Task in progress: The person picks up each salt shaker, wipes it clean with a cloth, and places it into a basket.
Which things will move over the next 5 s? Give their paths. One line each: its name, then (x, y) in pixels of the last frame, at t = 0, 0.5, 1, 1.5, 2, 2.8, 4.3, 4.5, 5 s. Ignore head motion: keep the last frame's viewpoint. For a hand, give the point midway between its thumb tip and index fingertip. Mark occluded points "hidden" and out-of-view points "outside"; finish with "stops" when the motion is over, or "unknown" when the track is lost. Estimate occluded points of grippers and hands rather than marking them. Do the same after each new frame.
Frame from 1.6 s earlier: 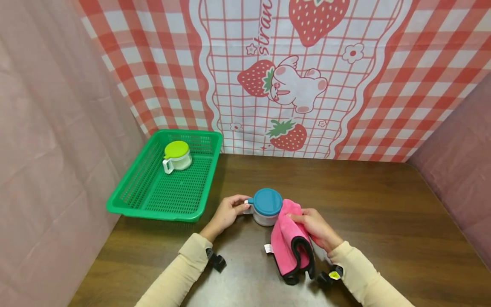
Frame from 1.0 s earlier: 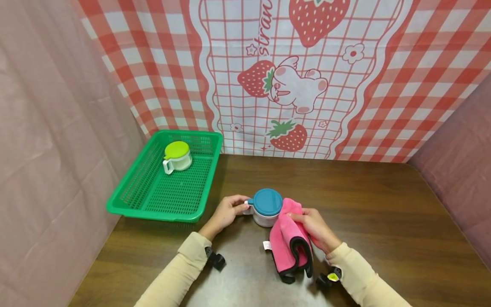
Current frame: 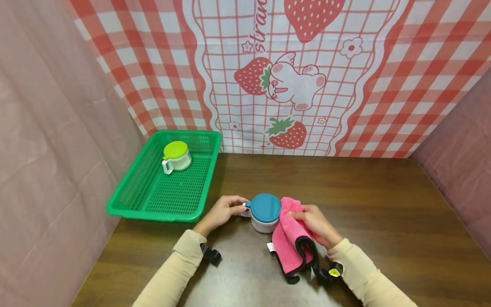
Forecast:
salt shaker with blue lid: (265, 212) (264, 217) (263, 219) (263, 223) stops

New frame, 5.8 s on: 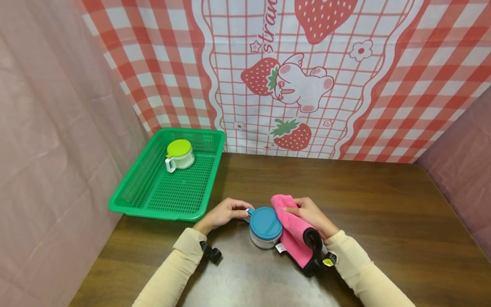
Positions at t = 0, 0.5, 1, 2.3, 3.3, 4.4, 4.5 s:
pink cloth with black trim: (297, 234) (296, 230) (293, 226) (287, 214) (284, 216) (294, 225) (296, 227)
right hand: (287, 209) (286, 208) (284, 206) (275, 204) (273, 207) (289, 215) (291, 215)

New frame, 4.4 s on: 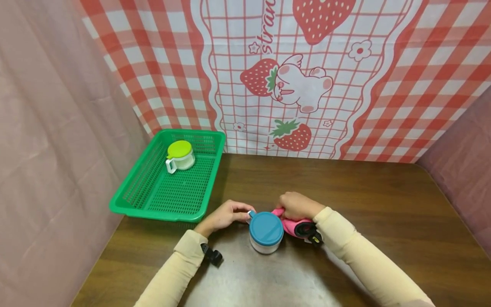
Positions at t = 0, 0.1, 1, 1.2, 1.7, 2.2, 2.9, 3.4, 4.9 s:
salt shaker with blue lid: (266, 232) (266, 232) (266, 231) (266, 229) (266, 224) (269, 218) (273, 211) stops
pink cloth with black trim: (295, 226) (296, 228) (310, 237) (311, 237) (314, 235) (312, 228) (308, 216) (305, 211) (306, 223)
left hand: (257, 215) (257, 215) (258, 214) (258, 213) (256, 209) (258, 206) stops
right hand: (289, 215) (291, 215) (297, 225) (297, 225) (299, 217) (301, 204) (304, 192) (297, 187) (288, 205)

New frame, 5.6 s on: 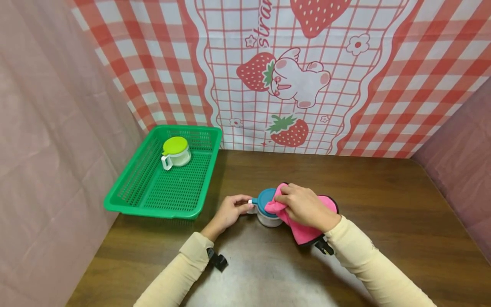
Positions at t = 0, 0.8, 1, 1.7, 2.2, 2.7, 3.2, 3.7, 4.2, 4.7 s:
pink cloth with black trim: (303, 219) (301, 219) (302, 218) (302, 219) (301, 219) (300, 218) (300, 219) (299, 220) (294, 222) (287, 218)
right hand: (283, 203) (284, 203) (284, 203) (285, 203) (284, 204) (285, 203) (285, 202) (279, 207) (276, 206) (271, 198)

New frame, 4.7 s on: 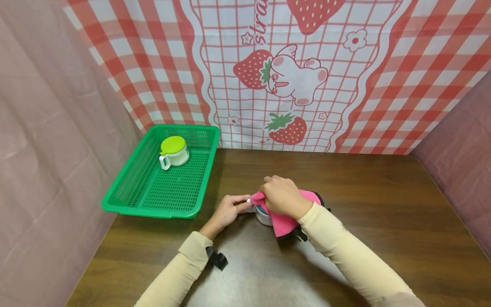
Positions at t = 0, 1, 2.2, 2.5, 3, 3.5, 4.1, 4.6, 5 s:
pink cloth with black trim: (286, 216) (294, 207) (299, 217) (299, 217) (298, 217) (297, 218) (298, 221) stops
right hand: (270, 196) (284, 191) (290, 196) (289, 196) (287, 196) (285, 197) (283, 201) stops

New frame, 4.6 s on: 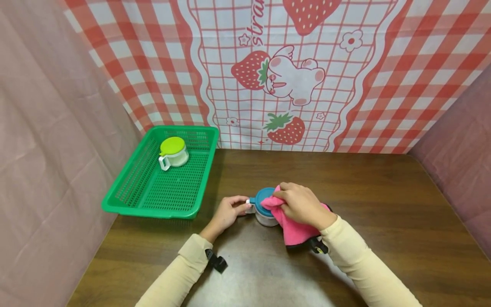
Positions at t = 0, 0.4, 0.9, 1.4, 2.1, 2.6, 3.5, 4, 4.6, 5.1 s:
pink cloth with black trim: (296, 221) (296, 221) (297, 222) (296, 222) (296, 222) (296, 222) (306, 223) (318, 223) (328, 228) (325, 235)
right hand: (282, 201) (284, 202) (286, 201) (286, 202) (285, 201) (284, 201) (294, 201) (308, 199) (319, 206) (315, 214)

